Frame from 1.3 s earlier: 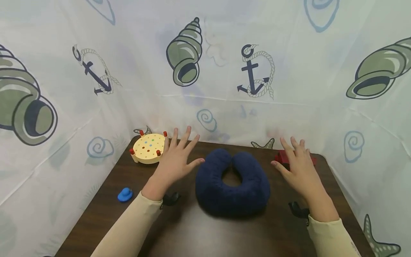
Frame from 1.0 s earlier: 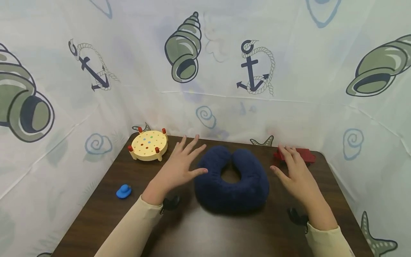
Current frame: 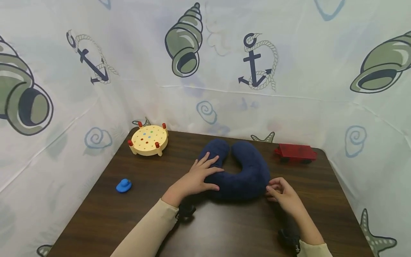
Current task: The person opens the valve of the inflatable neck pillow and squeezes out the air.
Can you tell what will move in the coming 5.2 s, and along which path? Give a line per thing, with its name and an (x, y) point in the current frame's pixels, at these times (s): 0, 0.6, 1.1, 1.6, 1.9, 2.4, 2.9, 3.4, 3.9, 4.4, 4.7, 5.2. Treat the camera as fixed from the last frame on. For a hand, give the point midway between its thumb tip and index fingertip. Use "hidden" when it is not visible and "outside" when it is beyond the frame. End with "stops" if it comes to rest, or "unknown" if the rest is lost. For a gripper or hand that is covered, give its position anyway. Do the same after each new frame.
navy blue inflatable neck pillow: (234, 180) (234, 176) (235, 174) (235, 171) (235, 170) (235, 167) (235, 162) (237, 160) (237, 160) (236, 161) (230, 165) (230, 166)
left hand: (216, 179) (217, 176) (216, 174) (218, 171) (218, 169) (217, 169) (214, 166) (217, 163) (220, 163) (219, 164) (213, 169) (222, 177)
right hand: (262, 185) (261, 183) (265, 184) (254, 187) (245, 187) (234, 186) (232, 179) (225, 180) (214, 181) (211, 181) (225, 175) (238, 176)

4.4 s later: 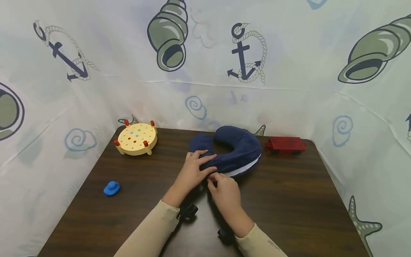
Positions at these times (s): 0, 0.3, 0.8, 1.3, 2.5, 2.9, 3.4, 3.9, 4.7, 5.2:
navy blue inflatable neck pillow: (228, 157) (222, 161) (222, 163) (224, 164) stops
left hand: (210, 161) (204, 166) (214, 174) (212, 170) (217, 177) (218, 177) (216, 175) (216, 177) (203, 162) (200, 162)
right hand: (203, 179) (217, 172) (230, 172) (230, 169) (218, 179) (223, 175) (219, 174) stops

